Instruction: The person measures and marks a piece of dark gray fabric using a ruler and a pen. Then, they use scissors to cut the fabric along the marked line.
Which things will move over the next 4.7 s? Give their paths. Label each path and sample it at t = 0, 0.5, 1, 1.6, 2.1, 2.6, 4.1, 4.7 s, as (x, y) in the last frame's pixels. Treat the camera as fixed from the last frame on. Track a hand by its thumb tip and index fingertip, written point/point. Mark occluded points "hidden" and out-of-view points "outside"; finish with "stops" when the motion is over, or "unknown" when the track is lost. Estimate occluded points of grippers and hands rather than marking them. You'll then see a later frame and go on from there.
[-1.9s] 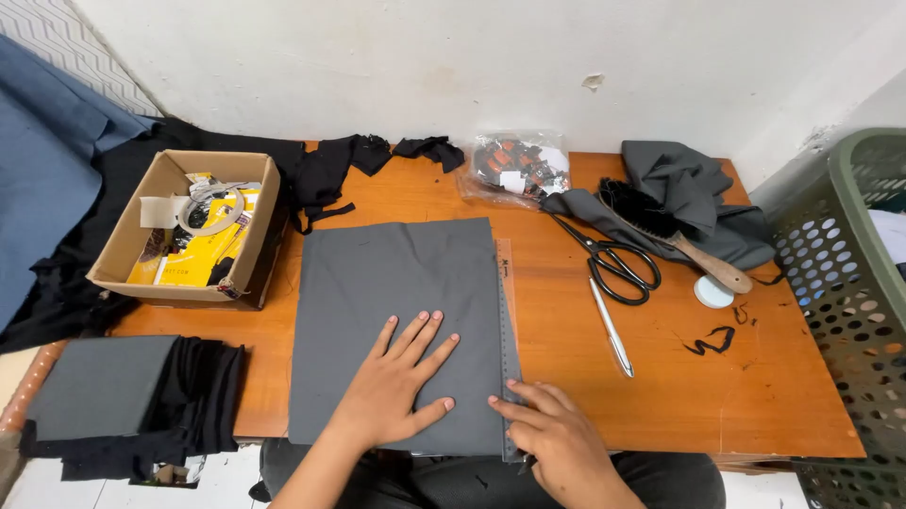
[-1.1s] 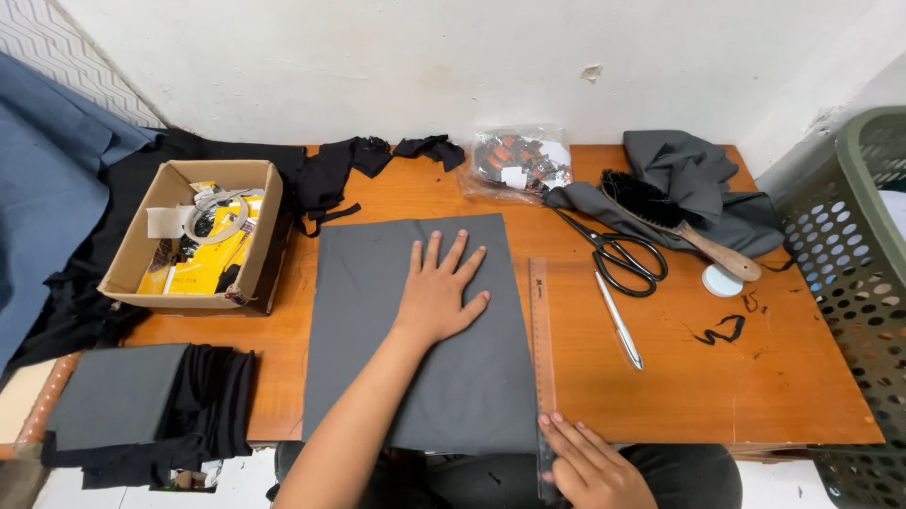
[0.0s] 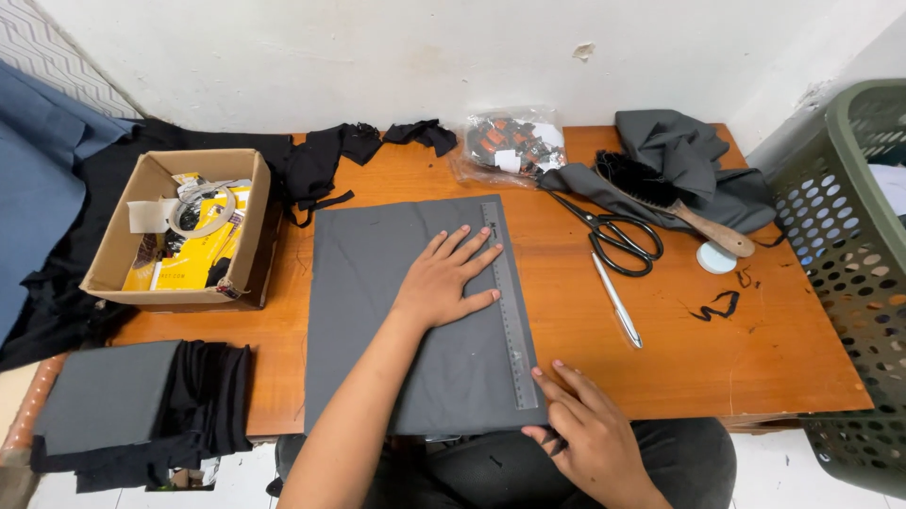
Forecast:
clear plastic ruler: (507, 298) (495, 278) stops
small black thread snips: hidden (562, 449) (566, 443) (581, 449) (578, 442) (570, 436) stops
left hand: (498, 293)/(500, 245) (485, 274)/(484, 229) (495, 269)/(484, 228) (495, 284)/(489, 237) (501, 281)/(493, 232) (499, 279)/(492, 226) stops
right hand: (521, 428)/(562, 429) (530, 438)/(572, 437) (533, 433)/(571, 431) (547, 432)/(575, 440) (549, 430)/(581, 435) (541, 421)/(566, 422) (538, 415)/(571, 421) (535, 414)/(567, 419)

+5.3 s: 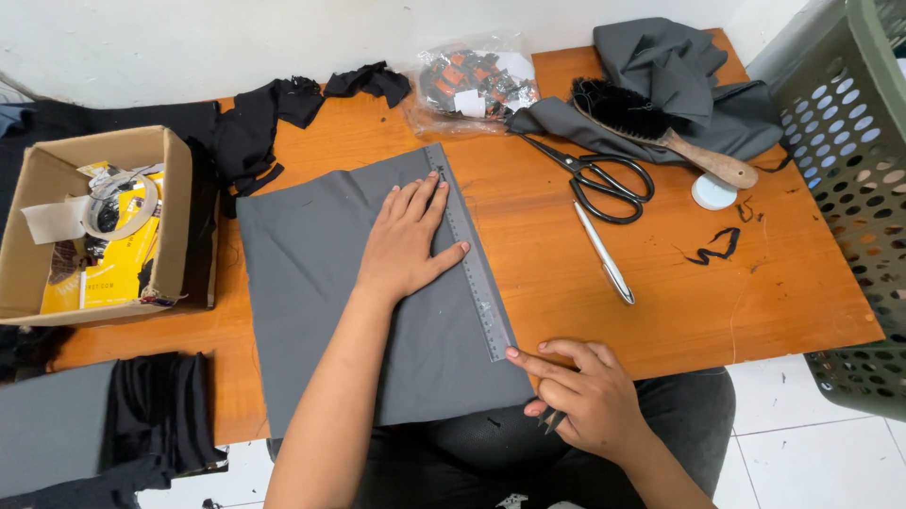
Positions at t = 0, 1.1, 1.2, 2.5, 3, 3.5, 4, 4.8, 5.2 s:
silver pen: (604, 253) (604, 253) (604, 253) (604, 253) (603, 262) (592, 264) (523, 171) (484, 158) (482, 156)
small black thread snips: (553, 417) (553, 415) (554, 416) (557, 429) (605, 351) (589, 360) stops
left hand: (464, 244)/(446, 185) (471, 255)/(446, 184) (472, 254)/(447, 185) (481, 273)/(448, 183) (478, 277)/(446, 192) stops
right hand: (518, 403)/(552, 399) (520, 400)/(555, 401) (522, 401)/(554, 401) (528, 409)/(557, 407) (585, 347)/(605, 319) (608, 290)/(609, 255) (522, 155)/(511, 158) (470, 156)/(458, 168) (469, 153)/(463, 175)

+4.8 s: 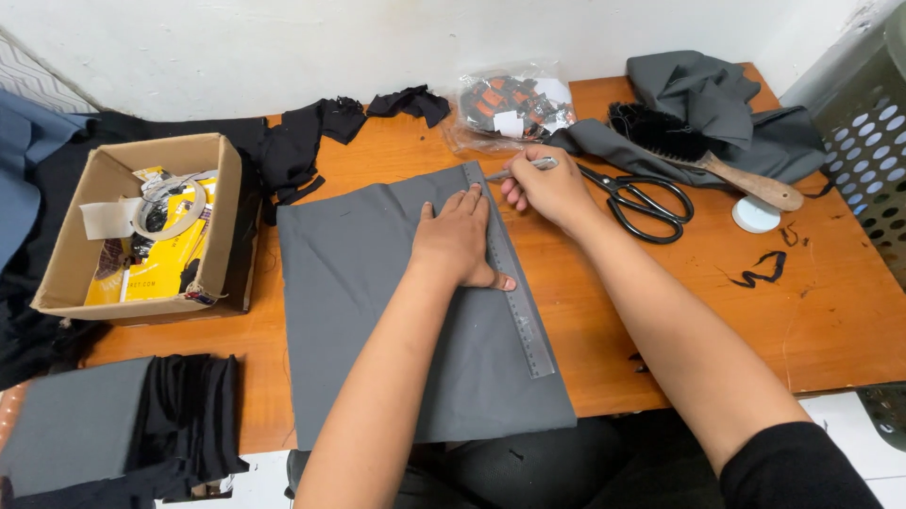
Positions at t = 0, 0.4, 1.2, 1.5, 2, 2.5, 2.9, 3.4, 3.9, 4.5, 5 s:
dark gray fabric sheet: (415, 304) (415, 304) (415, 304) (415, 304) (415, 304) (415, 304) (415, 304) (415, 304) (415, 304) (415, 304) (414, 283)
clear plastic ruler: (507, 267) (506, 266) (505, 265) (506, 264) (506, 265) (506, 265) (506, 265) (508, 268) (511, 269) (511, 262) (504, 239)
silver pen: (524, 170) (522, 167) (540, 209) (548, 229) (566, 276) (536, 205) (587, 321) (597, 338) (601, 346) (603, 335) (589, 295)
left hand: (516, 289)/(484, 199) (516, 288)/(485, 200) (508, 288)/(485, 203) (509, 284)/(486, 202) (506, 287)/(487, 205) (508, 285)/(488, 204) (503, 288)/(487, 204) (513, 296)/(486, 207) (529, 322)/(485, 196) (533, 323)/(508, 261) (525, 291)/(504, 233)
right hand: (513, 165)/(500, 177) (513, 161)/(505, 183) (530, 204)/(521, 227) (538, 225)/(534, 249) (555, 272)/(554, 296) (525, 203)/(528, 224) (572, 310)/(572, 333) (581, 328)/(582, 354) (587, 336)/(595, 358) (593, 331)/(595, 353) (578, 289)/(580, 314)

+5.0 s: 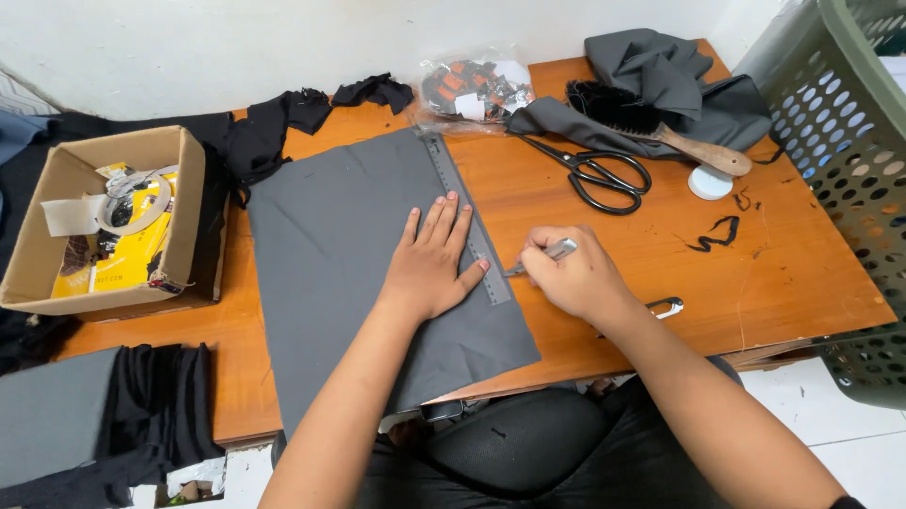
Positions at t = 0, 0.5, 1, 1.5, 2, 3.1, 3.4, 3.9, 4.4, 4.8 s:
dark gray fabric sheet: (382, 264) (381, 272) (381, 272) (381, 272) (381, 272) (381, 272) (381, 272) (377, 283) (381, 298) (383, 309)
clear plastic ruler: (466, 215) (476, 248) (489, 273) (489, 273) (490, 273) (492, 272) (490, 273) (462, 280) (459, 329) (471, 314)
silver pen: (541, 259) (539, 265) (538, 266) (537, 268) (576, 348) (533, 264) (586, 382) (643, 291) (657, 257) (651, 250)
left hand: (487, 263)/(466, 210) (503, 310)/(483, 250) (516, 340)/(496, 274) (515, 340)/(495, 274) (514, 340)/(494, 275) (513, 342)/(492, 274) (514, 338)/(491, 271) (495, 343)/(460, 284) (485, 410)/(460, 332) (499, 396)/(477, 322)
right hand: (531, 254)/(535, 278) (528, 259)/(535, 282) (527, 259)/(543, 280) (527, 261)/(544, 283) (558, 344)/(569, 363) (517, 257)/(535, 280) (562, 365)/(572, 388) (635, 305)/(622, 293) (685, 261)/(667, 207) (683, 318)/(680, 292)

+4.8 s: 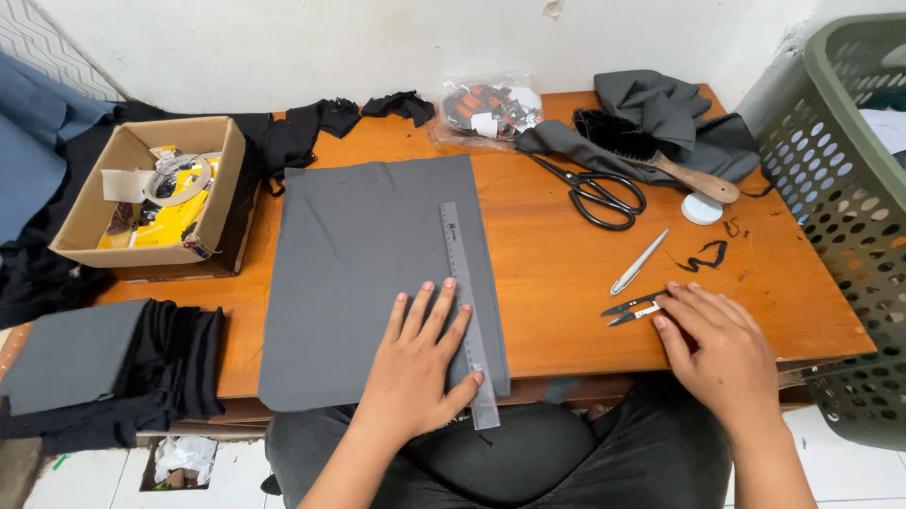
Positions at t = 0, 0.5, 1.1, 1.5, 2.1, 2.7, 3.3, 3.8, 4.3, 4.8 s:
dark gray fabric sheet: (382, 280) (382, 280) (389, 276) (394, 281) (401, 287) stops
clear plastic ruler: (466, 308) (556, 260) stops
small black thread snips: (637, 308) (641, 360) (580, 432) (567, 460) (554, 465) (545, 458) stops
left hand: (482, 374)/(469, 305) (562, 313)/(546, 253) (486, 380)/(493, 397) (498, 389)/(513, 404) (510, 398)/(522, 419) (523, 407)/(530, 414) (528, 405)/(531, 431) (532, 408)/(531, 440) stops
right hand: (660, 321)/(660, 299) (648, 370)/(670, 360) (587, 445)/(567, 425) (572, 449)/(552, 470) (559, 448)/(535, 473) (549, 439)/(533, 471) stops

